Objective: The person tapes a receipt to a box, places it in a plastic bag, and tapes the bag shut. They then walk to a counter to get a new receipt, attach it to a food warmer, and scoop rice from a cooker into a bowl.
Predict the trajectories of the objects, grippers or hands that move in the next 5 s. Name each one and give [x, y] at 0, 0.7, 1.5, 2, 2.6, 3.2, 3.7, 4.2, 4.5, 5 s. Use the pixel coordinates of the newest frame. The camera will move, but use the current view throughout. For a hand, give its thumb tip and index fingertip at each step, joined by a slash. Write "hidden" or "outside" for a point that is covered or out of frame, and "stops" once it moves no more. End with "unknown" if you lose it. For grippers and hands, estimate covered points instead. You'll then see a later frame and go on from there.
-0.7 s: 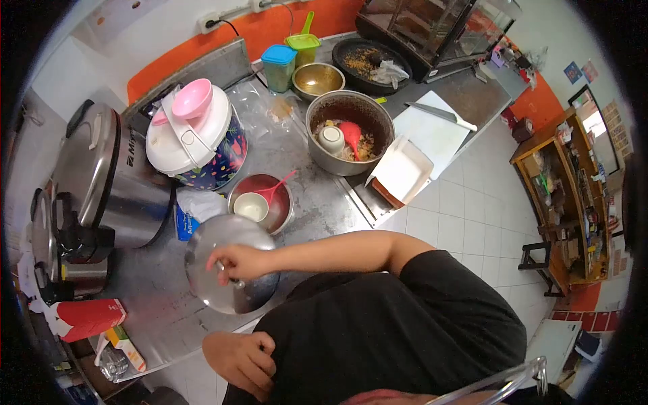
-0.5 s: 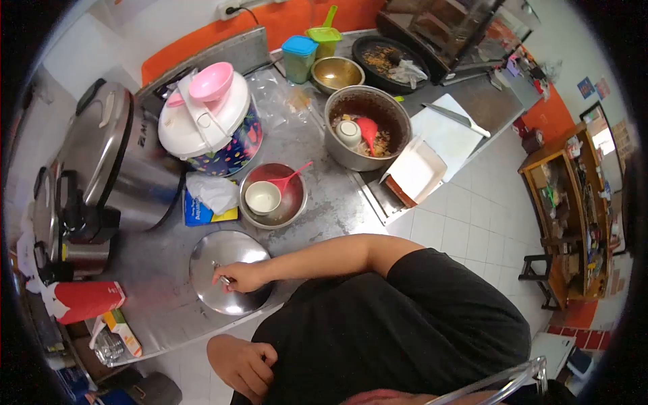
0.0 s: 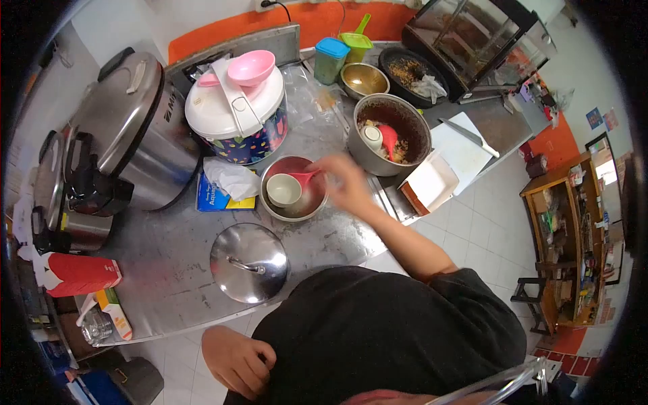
large metal pot with fried food: [391, 133] [344, 158] [328, 173] stops
pinkish-red plastic ladle: [307, 176] [262, 231] stops
small white cup: [372, 137] [372, 137] [323, 144] [366, 121] stops
pink plastic bowl and rice paddle: [248, 69] [248, 69] [248, 69] [248, 69] [258, 70] [346, 60] [354, 66] [306, 65] [287, 58] [234, 72]
white rice cooker lid: [234, 98] [234, 98] [234, 98] [234, 98] [234, 98] [234, 98] [234, 98] [235, 95] [226, 46] [211, 35]
left hand: [251, 388]/[259, 396] [281, 381]/[286, 378] [246, 396]/[257, 401] [240, 371]/[259, 378] [240, 366]/[258, 360] [237, 369]/[260, 372] [235, 117]/[211, 96] [242, 102]/[222, 82] [234, 48]/[201, 18] [219, 6]/[193, 10]
right hand: [324, 181]/[317, 165] [327, 201]/[320, 191] [333, 151]/[329, 123] [344, 98]/[350, 84] [264, 90]/[271, 81] [354, 75]/[352, 72] [373, 76]/[355, 76] [334, 82]/[328, 61] [320, 68]/[308, 51] [250, 71]/[247, 65]

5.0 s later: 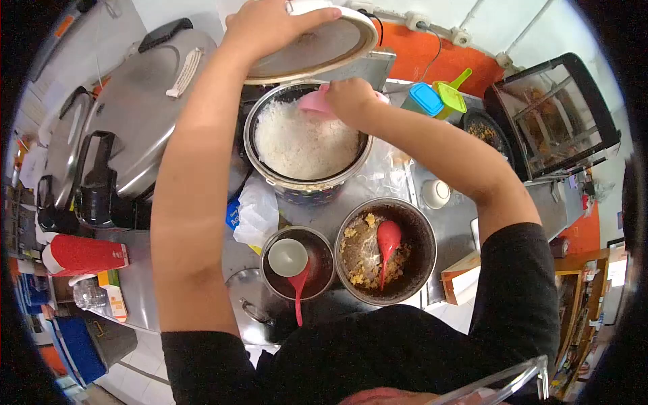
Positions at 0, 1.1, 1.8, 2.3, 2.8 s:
pink plastic bowl and rice paddle: [318, 103] [300, 142] [303, 166] [381, 144] [398, 250]
white rice cooker lid: [302, 43] [311, 43] [310, 50] [317, 52] [322, 104]
left hand: [337, 15]/[288, 2] [348, 27]/[291, 3] [345, 38]/[293, 9] [345, 60]/[301, 21] [348, 155]/[317, 91]
right hand: [336, 105]/[334, 95] [323, 136]/[325, 130] [328, 154]/[327, 145] [409, 162]/[406, 169] [418, 265]/[418, 242]

